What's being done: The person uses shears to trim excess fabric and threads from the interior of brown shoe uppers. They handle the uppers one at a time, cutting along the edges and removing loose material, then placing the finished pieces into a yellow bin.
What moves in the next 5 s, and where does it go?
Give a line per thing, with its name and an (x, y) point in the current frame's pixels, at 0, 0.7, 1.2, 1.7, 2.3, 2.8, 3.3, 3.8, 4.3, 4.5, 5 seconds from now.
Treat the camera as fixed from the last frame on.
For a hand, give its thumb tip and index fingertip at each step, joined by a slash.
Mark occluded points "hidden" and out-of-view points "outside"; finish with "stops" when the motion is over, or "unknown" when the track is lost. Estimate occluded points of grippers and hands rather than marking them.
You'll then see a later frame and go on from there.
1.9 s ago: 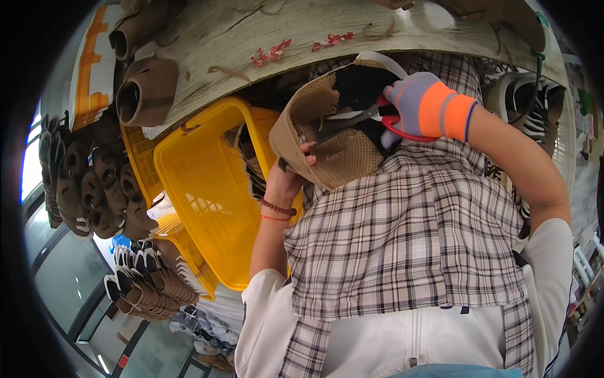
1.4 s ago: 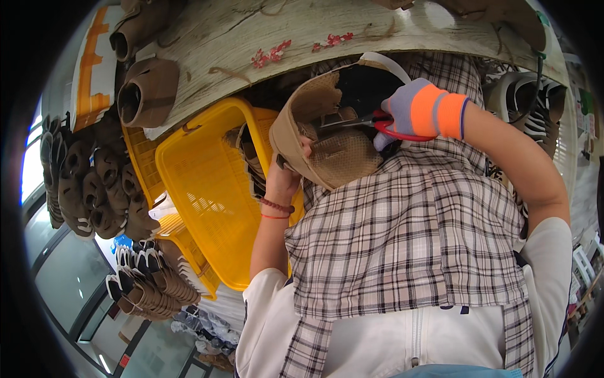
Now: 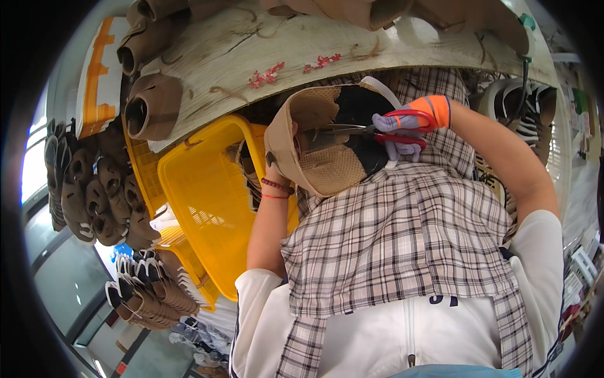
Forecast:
red-handled shears: (372, 130) (375, 120) (423, 119) (423, 116) (424, 124) (425, 125) (420, 125) (302, 182) (387, 158) (397, 156) (401, 137)
brown shoe upper with white toe trim: (328, 138) (335, 135) (274, 66) (94, 166) (136, 199) (238, 93) (237, 65) stops
brown shoe upper with white toe trim: (154, 107) (154, 107) (154, 107) (154, 107) (154, 107) (154, 107) (152, 112) (186, 185) (293, 164) (305, 173) (334, 139)
left hand: (292, 126)/(287, 111) (283, 135)/(289, 121) (225, 195)/(227, 165) (69, 192)/(67, 171) (111, 231)/(96, 211) (204, 62)/(206, 42) (128, 142)/(122, 150) (144, 238)/(138, 232) (250, 217)/(249, 200) (269, 217)/(270, 187) (319, 182)/(297, 145)
right hand: (373, 120)/(399, 158) (373, 134)/(396, 135) (438, 132)/(418, 145) (439, 126)/(418, 142) (441, 137)/(424, 153) (440, 137)/(422, 151) (433, 143)/(418, 150) (324, 227)/(329, 176) (401, 197)/(416, 157) (407, 198)/(429, 160) (410, 166)/(425, 128)

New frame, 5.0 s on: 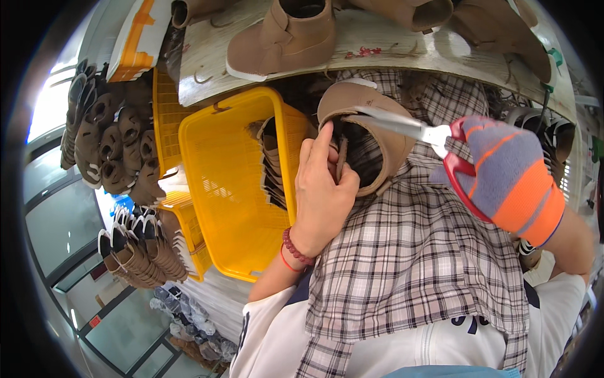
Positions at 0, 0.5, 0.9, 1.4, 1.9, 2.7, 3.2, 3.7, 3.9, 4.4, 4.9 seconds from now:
red-handled shears: (439, 138) (454, 149) (451, 153) (444, 139) (446, 132) (449, 128) (484, 114) (356, 99) (297, 127) (409, 101) (391, 104)
brown shoe upper with white toe trim: (366, 132) (372, 117) (361, 120) (366, 115) (365, 117) (368, 116) (360, 120) (312, 167) (286, 201) (299, 1) (293, 23)
left hand: (345, 168)/(330, 125) (394, 156)/(371, 110) (375, 163)/(367, 141) (370, 153)/(367, 144) (372, 157)/(371, 151) (373, 158)/(372, 152) (346, 161)/(337, 152) (267, 185)/(258, 154) (231, 192)/(234, 163) outside outside
right hand: (442, 170)/(464, 135) (464, 179)/(485, 165) (468, 183)/(488, 166) (466, 166)/(477, 143) (460, 149)/(488, 132) (463, 143)/(489, 120) (491, 147)/(501, 128) (338, 161)/(332, 143) (301, 197)/(294, 165) (386, 122)/(380, 129) (376, 125)/(371, 134)

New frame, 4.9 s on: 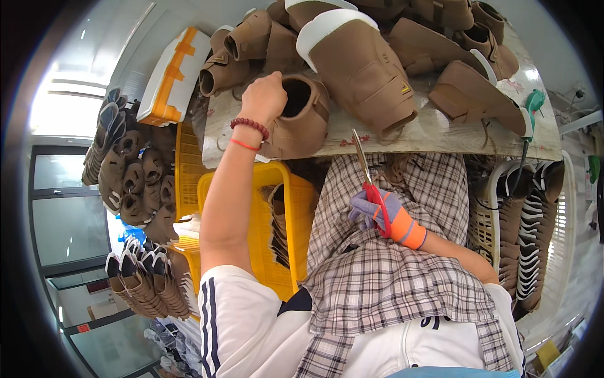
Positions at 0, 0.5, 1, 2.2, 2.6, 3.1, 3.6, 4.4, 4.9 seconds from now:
red-handled shears: (368, 181) (375, 178) (403, 166) (410, 185) (426, 186) (316, 144) (272, 126) (268, 126) (268, 129)
brown shoe upper with white toe trim: (297, 116) (267, 125) (215, 146) (202, 140) stops
left hand: (278, 88)/(277, 86) (236, 105)/(241, 95) (216, 148)/(220, 140) (194, 152)/(187, 150) (390, 139)/(373, 104) (263, 156)/(251, 141) (264, 160)/(255, 146) stops
right hand: (355, 199)/(353, 205) (359, 198)/(360, 202) (383, 181)/(384, 178) (393, 200)/(394, 196) (408, 196)/(408, 190) (322, 158)/(337, 140) (282, 130)/(287, 115) (280, 128)/(288, 122) (281, 133)/(288, 127)

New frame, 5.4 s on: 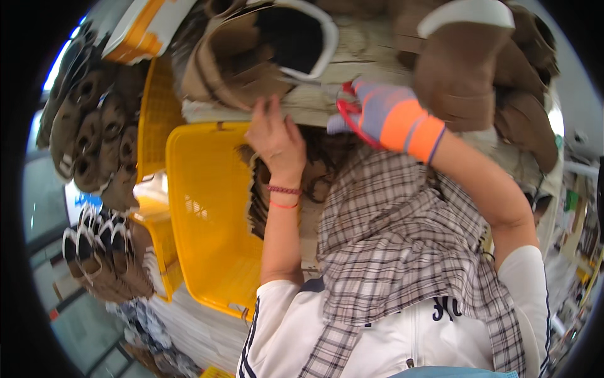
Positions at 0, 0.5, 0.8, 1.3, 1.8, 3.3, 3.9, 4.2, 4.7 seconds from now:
red-handled shears: (335, 93) (482, 189) (489, 197) (444, 191) (412, 175) (424, 174) (422, 180) (419, 181) (419, 185)
brown shoe upper with white toe trim: (458, 66) (458, 52) (429, 55) (379, 189) (378, 179) stops
left hand: (291, 118)/(280, 98) (447, 113)/(478, 94) (372, 88)/(389, 38) (341, 202)/(332, 199) (353, 170)/(352, 154) (356, 167)/(354, 153) (364, 169)/(352, 150) (361, 172)/(350, 152) (365, 170)/(356, 150)
right hand: (334, 123)/(354, 92) (467, 204)/(465, 190) (474, 210)/(476, 191) (452, 201)/(460, 186) (424, 182)/(430, 168) (433, 183)/(438, 172) (431, 191)/(439, 177) (428, 190)/(437, 176) (422, 197)/(435, 185)

